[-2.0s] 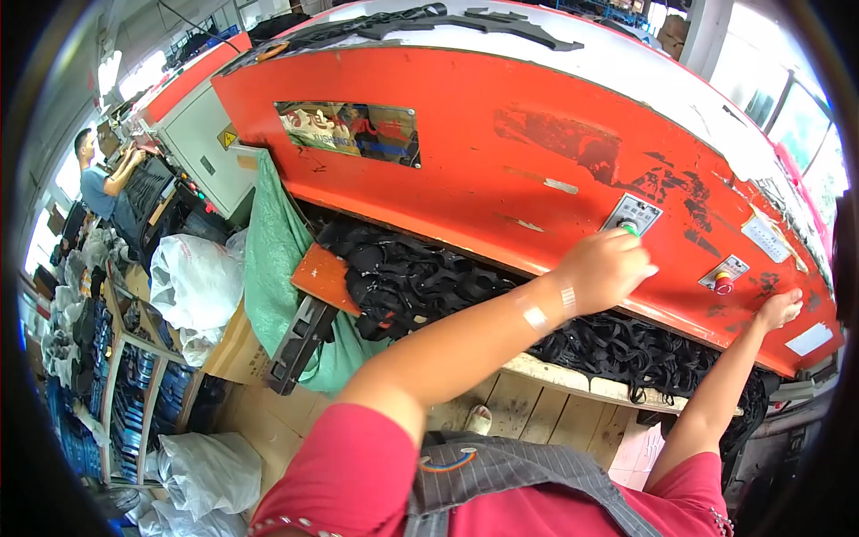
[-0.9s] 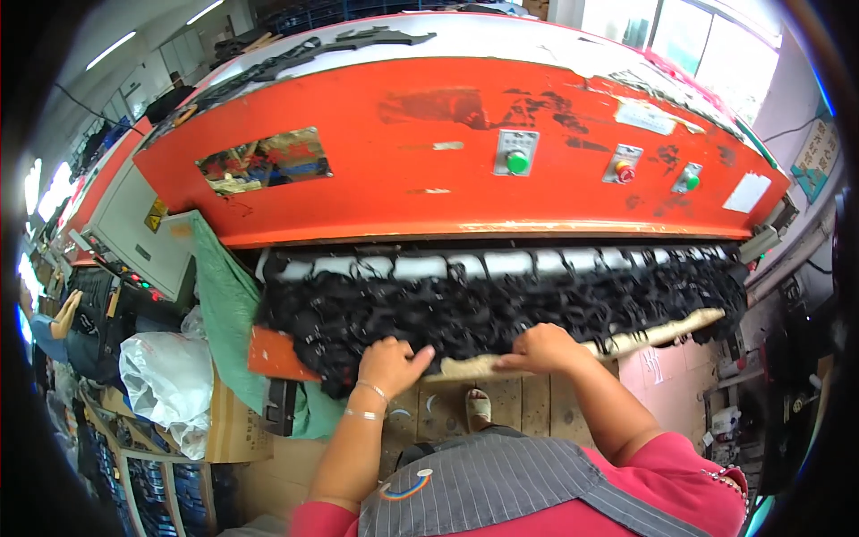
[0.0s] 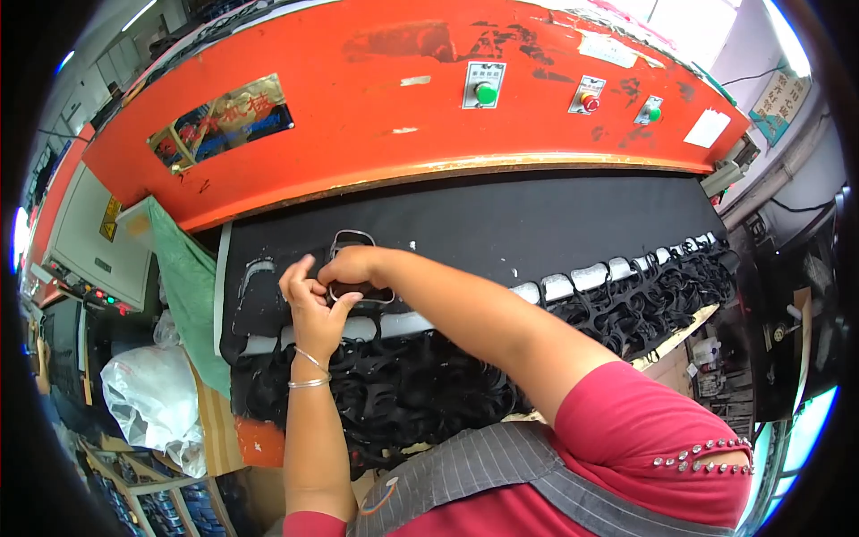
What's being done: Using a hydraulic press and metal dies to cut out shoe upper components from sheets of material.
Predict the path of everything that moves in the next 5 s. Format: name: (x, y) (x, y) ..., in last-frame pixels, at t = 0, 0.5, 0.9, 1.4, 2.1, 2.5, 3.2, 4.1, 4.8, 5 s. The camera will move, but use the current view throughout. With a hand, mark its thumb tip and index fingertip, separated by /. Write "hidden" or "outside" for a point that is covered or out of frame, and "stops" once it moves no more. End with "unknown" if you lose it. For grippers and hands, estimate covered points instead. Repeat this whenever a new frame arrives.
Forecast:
metal cutting die: (360, 268) (425, 255) (414, 272) (416, 293) hidden hidden (416, 285) (470, 266) (468, 282) hidden
sliding cutting board covered with black fabric: (470, 315) (470, 315) (470, 315) (478, 336) (534, 353) (499, 343) (463, 332) (463, 332) (494, 335) (520, 324)
left hand: (347, 287)/(321, 265) (395, 319)/(393, 299) (396, 322)/(391, 296) (387, 303)/(379, 280) (530, 376)/(510, 391) (513, 404)/(500, 409) (435, 321)/(423, 320) (448, 324)/(443, 303) (429, 307)/(418, 284) (583, 255)/(578, 237)
right hand: (316, 280)/(322, 292) (451, 293)/(441, 258) (420, 323)/(433, 277) (512, 298)/(529, 239) (671, 266)/(680, 251) (532, 415)/(536, 397) (401, 273)/(368, 273) (492, 306)/(485, 254) (555, 283)/(570, 218) (777, 190)/(764, 157)

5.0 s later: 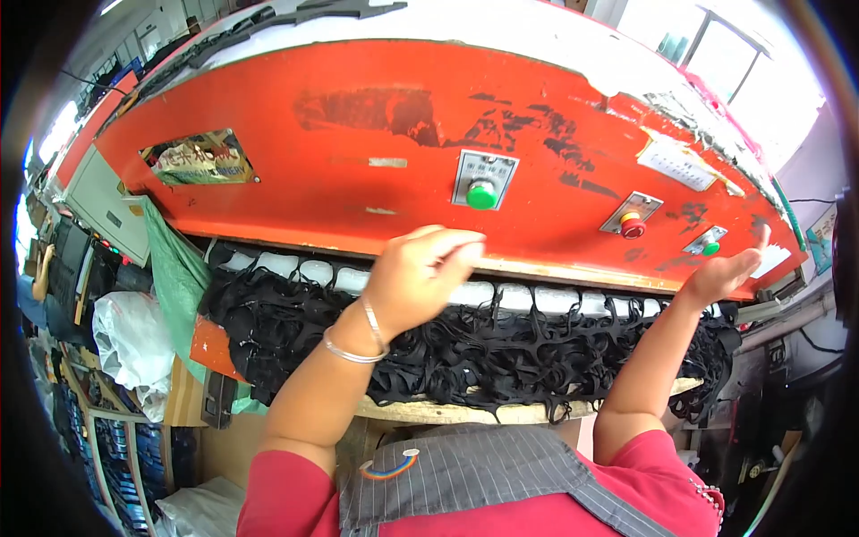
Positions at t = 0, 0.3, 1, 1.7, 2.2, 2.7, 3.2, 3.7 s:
metal cutting die: hidden hidden hidden (419, 251) (445, 237) (474, 253) (470, 253) (457, 249)
sliding cutting board covered with black fabric: (463, 322) (463, 322) (461, 327) (429, 309) (429, 309) (429, 309) (429, 309) (475, 324)
left hand: (473, 253)/(477, 238) (500, 266)/(463, 282) (417, 379)/(406, 379) (404, 293)/(402, 284) (416, 296)/(412, 272) (441, 296)/(446, 276) (439, 290)/(441, 269) (433, 293)/(436, 266)
right hand: (761, 257)/(758, 221) (753, 252)/(770, 253) (442, 407)/(454, 390) (381, 259)/(404, 265) (441, 252)/(449, 252) (466, 299)/(485, 263) (460, 294)/(478, 262) (462, 296)/(477, 250)

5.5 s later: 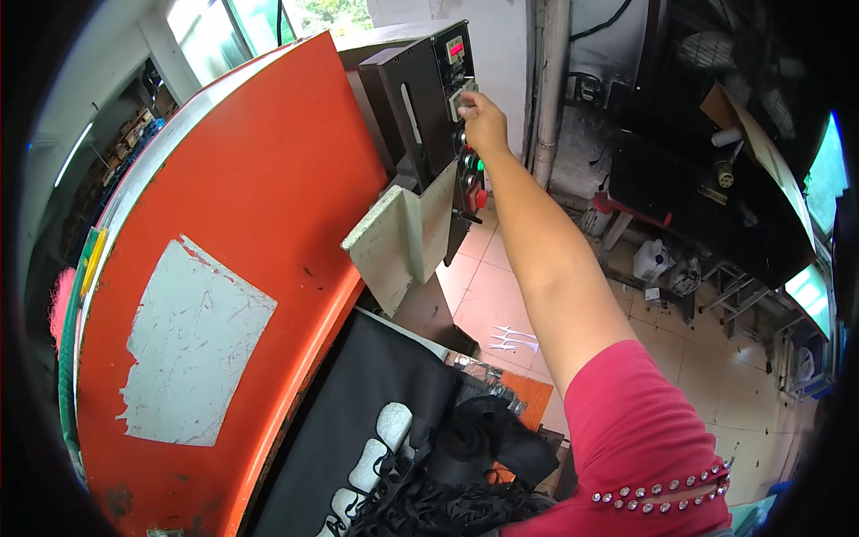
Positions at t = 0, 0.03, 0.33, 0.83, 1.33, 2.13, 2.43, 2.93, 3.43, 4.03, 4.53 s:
sliding cutting board covered with black fabric: (383, 477) (383, 477) (383, 477) outside hidden outside outside outside stops
right hand: (460, 108)/(461, 95) (460, 108)/(461, 94) (463, 108)/(464, 94) (510, 111)/(504, 83) outside outside outside outside outside outside unknown

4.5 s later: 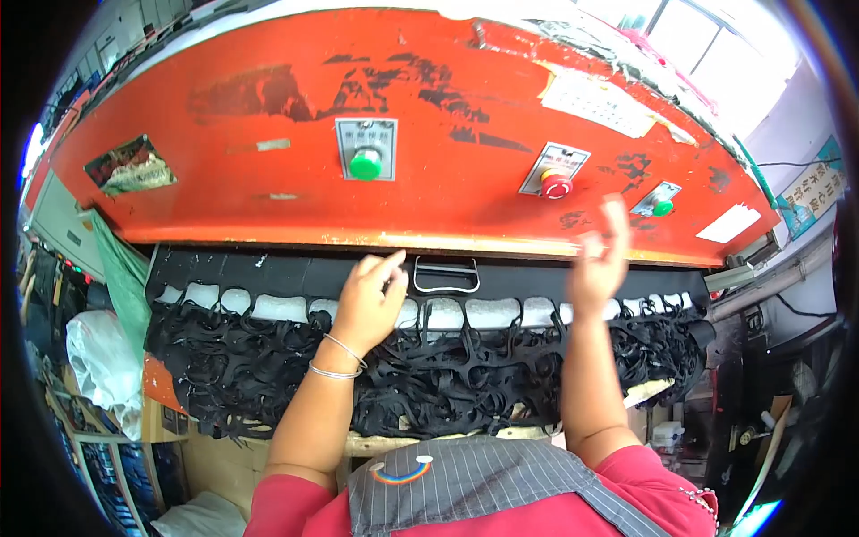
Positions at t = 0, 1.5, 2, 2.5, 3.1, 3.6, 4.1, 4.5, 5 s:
metal cutting die: (446, 273) (454, 255) (461, 216) (502, 244) (567, 239) (567, 239) (567, 239) (567, 239) (548, 240)
sliding cutting board covered with black fabric: (409, 329) (409, 329) (409, 329) (409, 329) (409, 329) (409, 329) (437, 299) (428, 306) (428, 306)
left hand: (403, 280)/(402, 258) (446, 296)/(437, 284) (439, 274)/(411, 241) (476, 297)/(476, 270) (422, 228)/(429, 213) (485, 338)/(473, 340) (502, 387)/(493, 371) (507, 295)/(497, 289) (508, 270)/(471, 226)
right hand: (580, 236)/(602, 207) (447, 260)/(428, 241) (477, 209)/(479, 204) (499, 298)/(511, 255) (694, 218)/(698, 190) (575, 301)/(584, 290) (544, 376)/(553, 354) (517, 274)/(507, 254) (489, 216)/(487, 209)

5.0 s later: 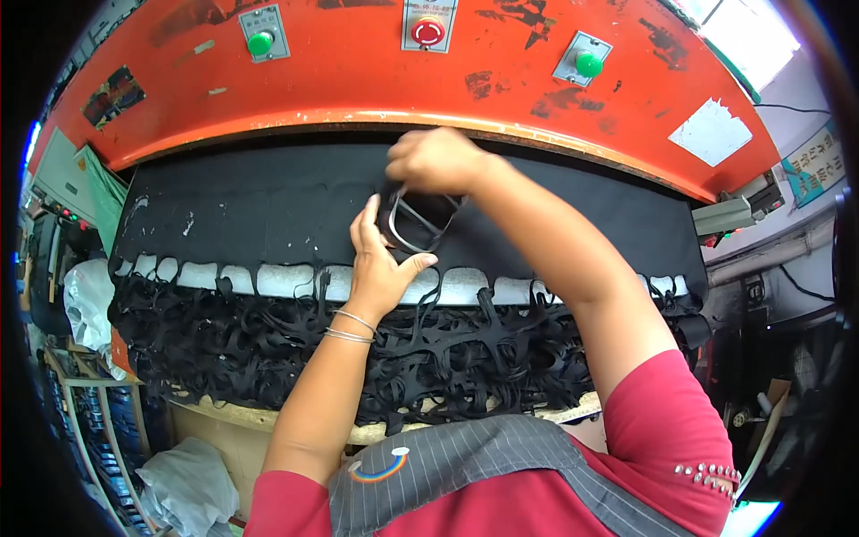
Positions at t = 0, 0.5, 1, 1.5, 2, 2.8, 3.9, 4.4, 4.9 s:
metal cutting die: (421, 215) (474, 213) (465, 224) hidden hidden (490, 187) (535, 197) (562, 207) hidden
sliding cutting board covered with black fabric: (369, 289) (369, 289) (371, 295) (344, 314) (366, 305) (398, 267) stops
left hand: (426, 254)/(374, 197) (439, 279)/(438, 248) (428, 277)/(428, 248) (214, 115)/(205, 141) (412, 384)/(401, 381) (476, 230)/(466, 217) (507, 240)/(512, 216) (444, 187)/(439, 165) (276, 132)/(267, 180)
right hand: (407, 184)/(405, 176) (484, 269)/(500, 218) (479, 274)/(495, 222) (707, 93)/(743, 94) (464, 401)/(478, 374) (476, 186)/(452, 159) (532, 251)/(549, 209) (576, 212)/(608, 161) (698, 150)/(731, 141)

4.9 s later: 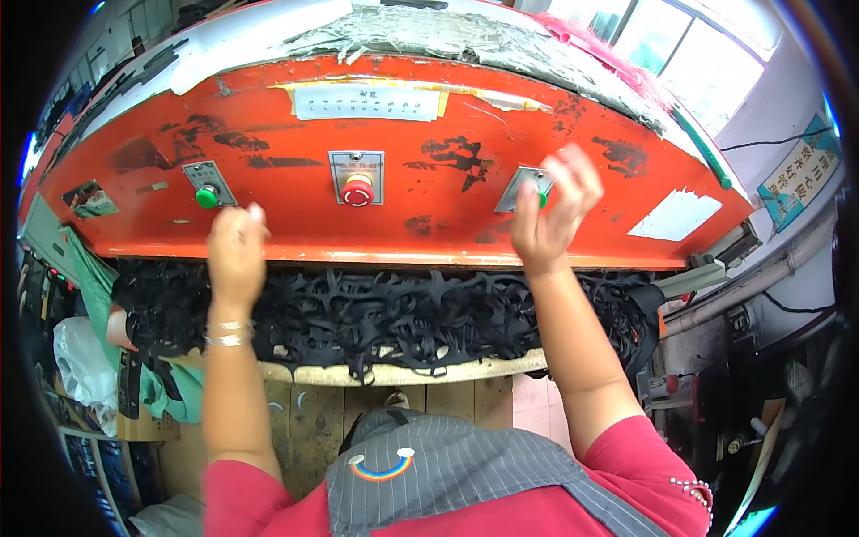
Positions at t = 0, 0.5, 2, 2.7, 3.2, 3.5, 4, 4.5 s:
metal cutting die: hidden hidden (494, 240) (501, 251) hidden hidden hidden (503, 268)
sliding cutting board covered with black fabric: (349, 315) (361, 316) (403, 284) (383, 297) (399, 286) (399, 300) (424, 295) (427, 316)
left hand: (258, 210)/(254, 237) (450, 390)/(441, 372) (478, 277)/(476, 259) (474, 271)/(468, 250) (234, 172)/(242, 198) (471, 329)/(462, 326) (494, 352)/(490, 329) (506, 293)/(496, 288)
right hand: (525, 180)/(546, 164) (483, 382)/(487, 361) (508, 246)/(512, 231) (507, 277)/(517, 241) (512, 179)/(539, 167) (515, 342)/(522, 318) (518, 347)/(522, 324) (499, 265)/(470, 256)

